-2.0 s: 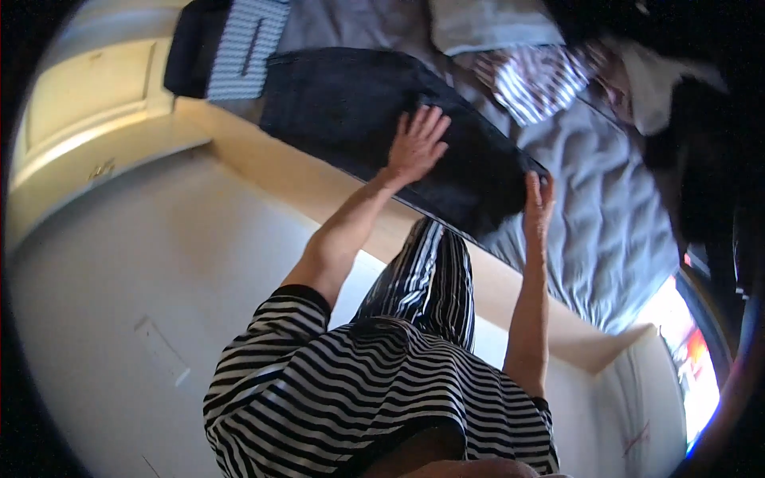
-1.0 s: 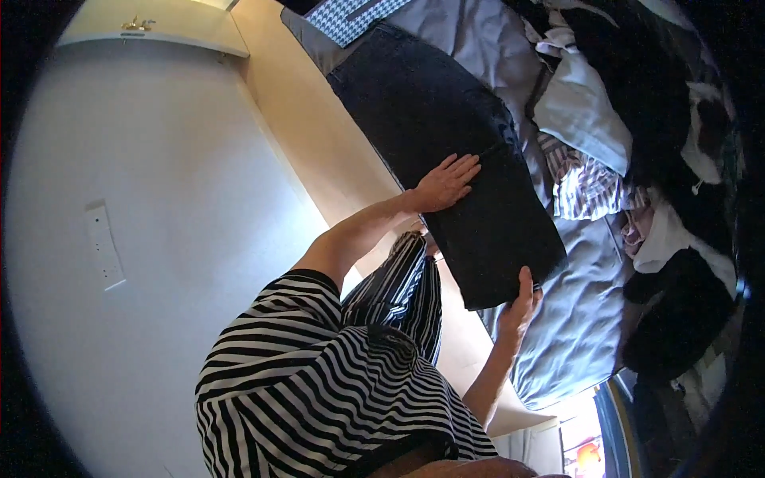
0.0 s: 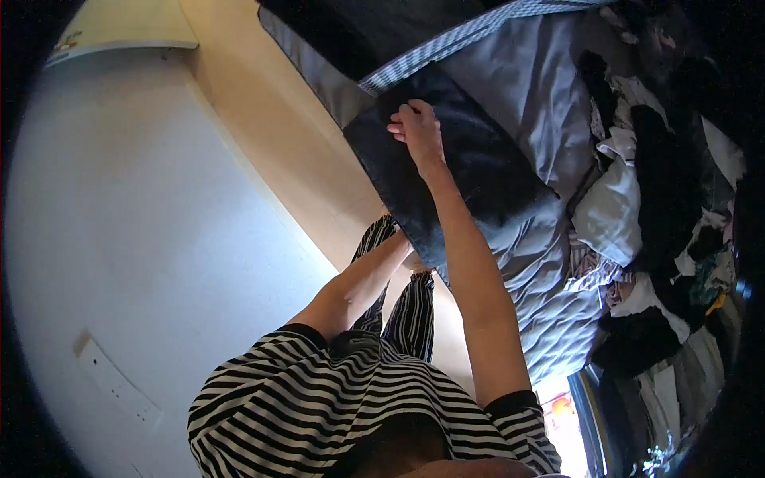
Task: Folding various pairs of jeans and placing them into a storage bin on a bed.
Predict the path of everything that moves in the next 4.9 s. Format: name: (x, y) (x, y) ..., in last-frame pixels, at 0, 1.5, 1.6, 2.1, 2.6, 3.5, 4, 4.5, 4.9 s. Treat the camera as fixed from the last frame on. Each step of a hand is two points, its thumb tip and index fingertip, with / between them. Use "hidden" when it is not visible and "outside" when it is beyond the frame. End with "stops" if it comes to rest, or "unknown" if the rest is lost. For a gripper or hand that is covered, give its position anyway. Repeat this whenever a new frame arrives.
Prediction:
black jeans: (452, 173) (478, 234) (475, 233) (496, 248) (495, 249) (489, 244) (493, 246) (489, 267) (498, 288)
left hand: (471, 228)/(478, 222) (469, 287)/(472, 278) (463, 291)/(466, 281) (498, 220)/(518, 206) (489, 205)/(513, 192) (467, 198)/(454, 180) (473, 216)/(464, 188) (468, 236)/(463, 223) (468, 255)/(464, 229)
right hand: (399, 107)/(402, 108) (525, 249)/(547, 240) (522, 243)/(544, 233) (521, 255)/(543, 246) (484, 270)/(509, 255) (517, 288)/(510, 284) (515, 283)/(504, 271) (516, 305)/(513, 293) (544, 325)/(542, 311)

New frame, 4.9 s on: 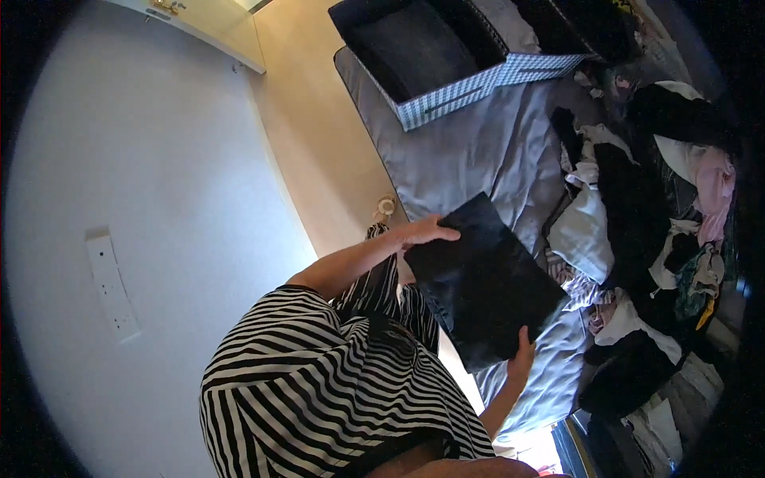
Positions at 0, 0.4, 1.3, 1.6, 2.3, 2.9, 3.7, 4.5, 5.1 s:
black jeans: (484, 281) (443, 63) (420, 54) (417, 35) (428, 43) stops
light blue jeans: (582, 234) (582, 234) (582, 234) (582, 234) (582, 234) (582, 234) (582, 234) (579, 245) (606, 256)
left hand: (460, 235)/(459, 228) (407, 26)/(407, 35) (398, 26)/(391, 22) (415, 27)/(421, 12) (383, 58)/(406, 39) (385, 58)/(398, 46) (449, 287)/(450, 282) (568, 223)/(559, 206) (591, 225)/(588, 215)
right hand: (525, 327)/(524, 323) (525, 130)/(533, 135) (449, 95)/(464, 107) (452, 56)/(470, 44) (405, 104)/(431, 75) (433, 106)/(440, 102) (579, 277)/(595, 278) (616, 261)/(640, 259) (664, 263)/(668, 256)

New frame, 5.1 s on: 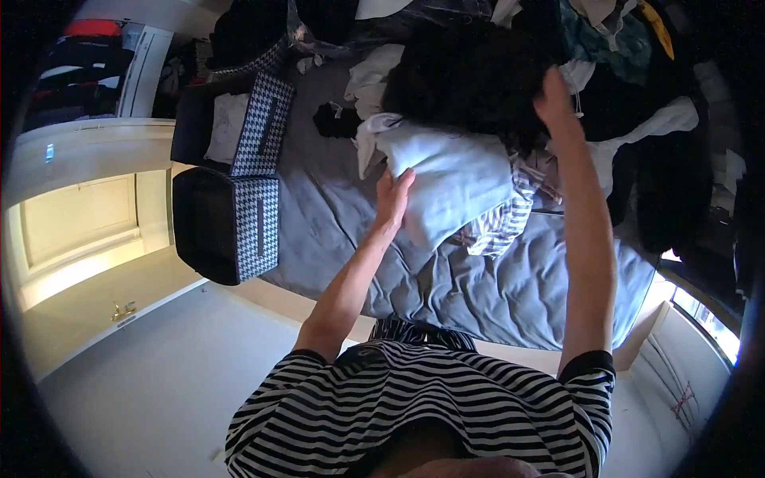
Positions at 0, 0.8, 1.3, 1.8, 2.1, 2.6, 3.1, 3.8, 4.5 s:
light blue jeans: (448, 179) (376, 233) (375, 234) (321, 276) (337, 283) (343, 275) (352, 269) (346, 262) (342, 269)
black garment: (469, 84) (411, 54) (346, 120) stops
pink striped garment: (502, 215) (502, 215) (480, 191) (474, 182) (437, 104) (408, 92) stops
clear clip hanger: (547, 213) (547, 213) (547, 213) (547, 213) (547, 213) (510, 199) (422, 192) (307, 108) (307, 108)
black plastic hanger: hidden hidden hidden (412, 184) (412, 184) (412, 184) (412, 184) (412, 184) (418, 210)
left hand: (410, 173)/(405, 162) (359, 259)/(355, 253) (356, 247)/(357, 242) (304, 277)/(303, 266) (321, 280)/(322, 268) (331, 277)/(323, 266) (351, 274)/(351, 268) (358, 279)/(359, 274) (349, 272)/(350, 263)
right hand: (532, 68)/(530, 52) outside (493, 221)/(525, 214) (477, 177)/(481, 166) (459, 60)/(457, 48) (500, 199)/(499, 194) (414, 200)/(414, 194) (411, 183)/(412, 166) (467, 249)/(469, 248)

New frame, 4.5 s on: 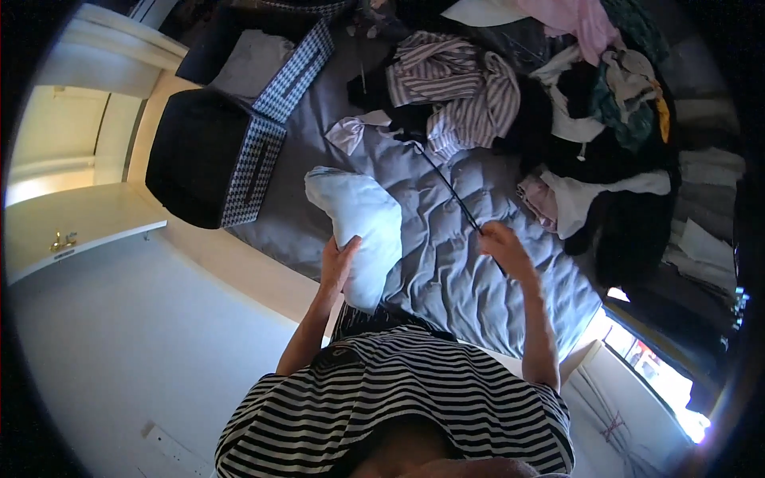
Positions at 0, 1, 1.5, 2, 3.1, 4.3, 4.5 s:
light blue jeans: (362, 231) (382, 233) (375, 234) (418, 261) (414, 293) (439, 249) (448, 256)
left hand: (359, 237)/(355, 230) (375, 231)/(374, 220) (399, 283)/(389, 276) (392, 285)/(393, 271) (416, 363)/(425, 359) (331, 229)/(321, 219) (356, 230)/(347, 224)

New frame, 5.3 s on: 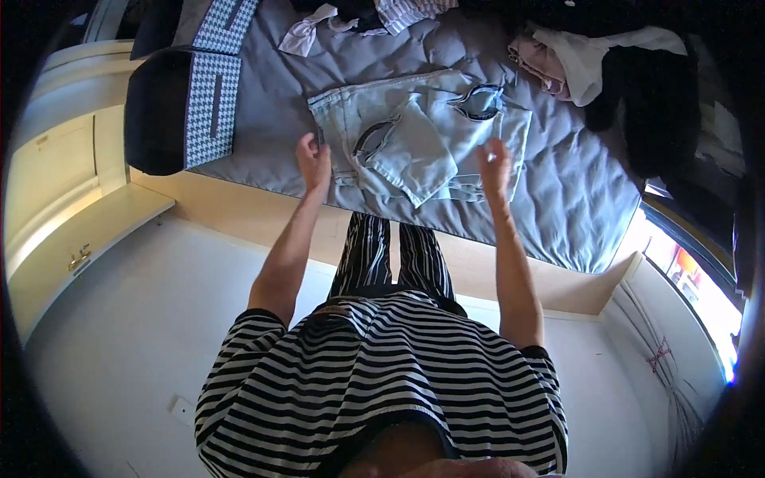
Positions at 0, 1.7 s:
light blue jeans: (421, 137) (466, 147)
left hand: (326, 146)/(309, 134) (351, 147)/(347, 147)
right hand: (477, 149)/(488, 140) (621, 201)/(619, 194)

